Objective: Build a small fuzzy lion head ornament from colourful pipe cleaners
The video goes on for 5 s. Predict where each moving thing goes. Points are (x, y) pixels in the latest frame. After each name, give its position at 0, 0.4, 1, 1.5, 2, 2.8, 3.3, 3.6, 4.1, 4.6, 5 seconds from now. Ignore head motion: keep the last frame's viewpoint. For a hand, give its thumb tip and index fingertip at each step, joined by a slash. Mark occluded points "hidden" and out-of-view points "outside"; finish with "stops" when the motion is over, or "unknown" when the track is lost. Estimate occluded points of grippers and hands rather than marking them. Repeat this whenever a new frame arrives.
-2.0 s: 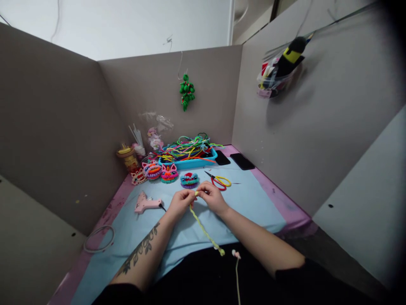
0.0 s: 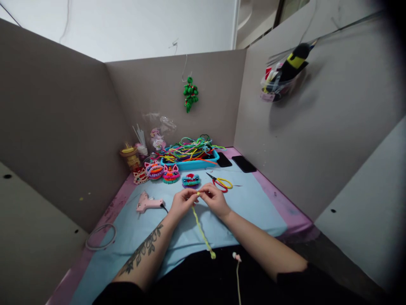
yellow pipe cleaner with coiled end: (200, 226) (198, 224) (194, 222) (199, 217) (193, 182) (199, 197) (199, 197) (200, 197) (200, 198) (195, 195) (193, 195)
left hand: (199, 195)/(198, 194) (197, 195)/(192, 191) (196, 195)/(194, 191) (196, 193)/(194, 191) (181, 184)/(181, 181) (185, 200)/(189, 200) (183, 199)/(187, 200) (185, 196)/(189, 195) (193, 200)/(198, 195) (193, 196)/(194, 195) (191, 193)/(192, 193)
right hand: (200, 193)/(198, 193) (198, 195)/(195, 193) (198, 196)/(196, 195) (201, 190)/(200, 184) (196, 189)/(197, 188) (209, 196)/(208, 197) (208, 197)/(207, 197) (209, 195)/(208, 197) (207, 194)/(204, 197) (196, 194)/(194, 196) (195, 196)/(192, 198)

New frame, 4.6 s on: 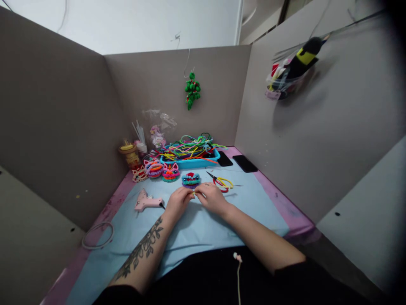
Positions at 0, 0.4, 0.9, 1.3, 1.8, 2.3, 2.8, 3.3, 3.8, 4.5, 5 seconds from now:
left hand: (193, 195)/(194, 194) (191, 193)/(192, 192) (194, 192)/(197, 195) (196, 197)/(200, 194) (193, 193)/(195, 196) (193, 193)/(193, 202) (193, 192)/(195, 189) (193, 193)/(196, 192) (194, 192)/(197, 193) (195, 192)/(195, 185) (196, 193)/(195, 188)

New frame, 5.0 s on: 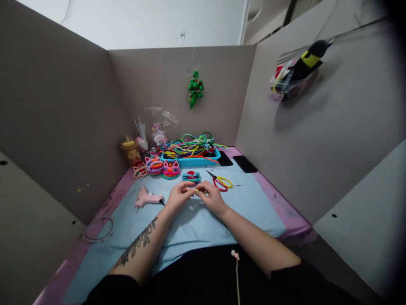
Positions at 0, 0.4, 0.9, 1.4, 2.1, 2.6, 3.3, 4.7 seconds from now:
yellow pipe cleaner with coiled end: (197, 191) (197, 189) (196, 193) (192, 216) (193, 216) (189, 212) (191, 202) (211, 196)
left hand: (196, 190)/(195, 186) (196, 191)/(196, 185) (196, 193)/(191, 187) (198, 194)/(197, 194) (198, 192)/(198, 195) (196, 193)/(198, 193) (195, 189)/(196, 191) (193, 189)/(193, 187)
right hand: (197, 191)/(196, 191) (199, 189)/(197, 188) (196, 195)/(193, 193) (198, 194)/(196, 192) (198, 192)/(196, 191) (198, 190)/(199, 191) (197, 189)/(197, 188) (204, 182)/(204, 181)

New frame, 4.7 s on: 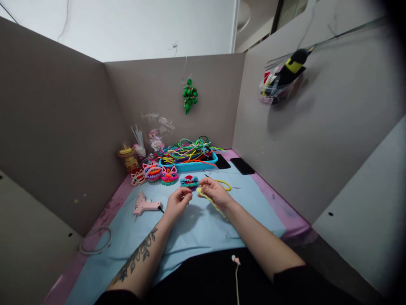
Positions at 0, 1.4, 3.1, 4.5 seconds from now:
yellow pipe cleaner with coiled end: (209, 201) (200, 196) (206, 161) (185, 146)
scissors with red and yellow handles: (219, 183) (219, 183) hidden (195, 153)
left hand: (191, 194)/(191, 192) (196, 201)/(197, 194) (201, 171)/(199, 170) (187, 145)/(185, 145)
right hand: (202, 187)/(202, 185) (207, 193)/(204, 194) unknown

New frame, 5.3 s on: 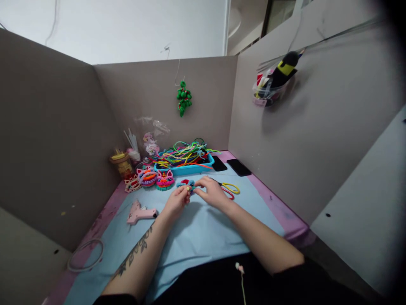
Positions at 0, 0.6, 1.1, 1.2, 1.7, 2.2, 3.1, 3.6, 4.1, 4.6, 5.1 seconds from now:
yellow pipe cleaner with coiled end: (188, 188) (191, 194) (192, 198) (192, 198) (193, 199) (194, 198) (195, 195) stops
left hand: (190, 189)/(191, 189) (191, 192)/(191, 197) (193, 196)/(192, 203) (193, 196)/(192, 202) (194, 196)/(193, 203) (193, 196)/(190, 205) (194, 196)/(194, 200) (193, 195)/(193, 202) (193, 194)/(193, 201) (193, 193)/(192, 200) (192, 198)/(192, 195)
right hand: (197, 189)/(196, 187) (195, 196)/(191, 192) (194, 199)/(191, 196) (194, 200)/(192, 197) (193, 200)/(194, 197) (195, 198)/(193, 196) stops

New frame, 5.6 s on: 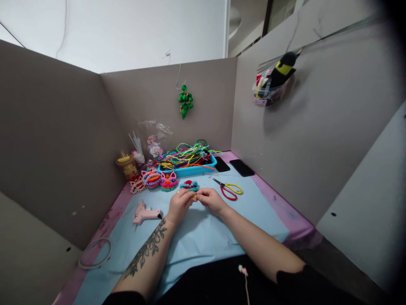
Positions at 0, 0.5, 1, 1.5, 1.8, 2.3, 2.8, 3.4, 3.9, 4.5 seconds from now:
left hand: (195, 199)/(197, 195) (194, 196)/(195, 197) (195, 196)/(196, 201) (195, 198)/(192, 205) (194, 197)/(197, 201) (196, 198)/(198, 201) (195, 197)/(199, 198) (196, 201)/(195, 203) (195, 201)/(192, 203) (194, 193)/(196, 194)
right hand: (196, 196)/(195, 199) (197, 194)/(196, 192) (198, 198)/(195, 195) (198, 199)/(193, 197) (198, 200)/(194, 197) (198, 200)/(194, 195) (199, 199)/(194, 194) (198, 200)/(193, 198) (197, 200)/(192, 199) (198, 196)/(194, 189)

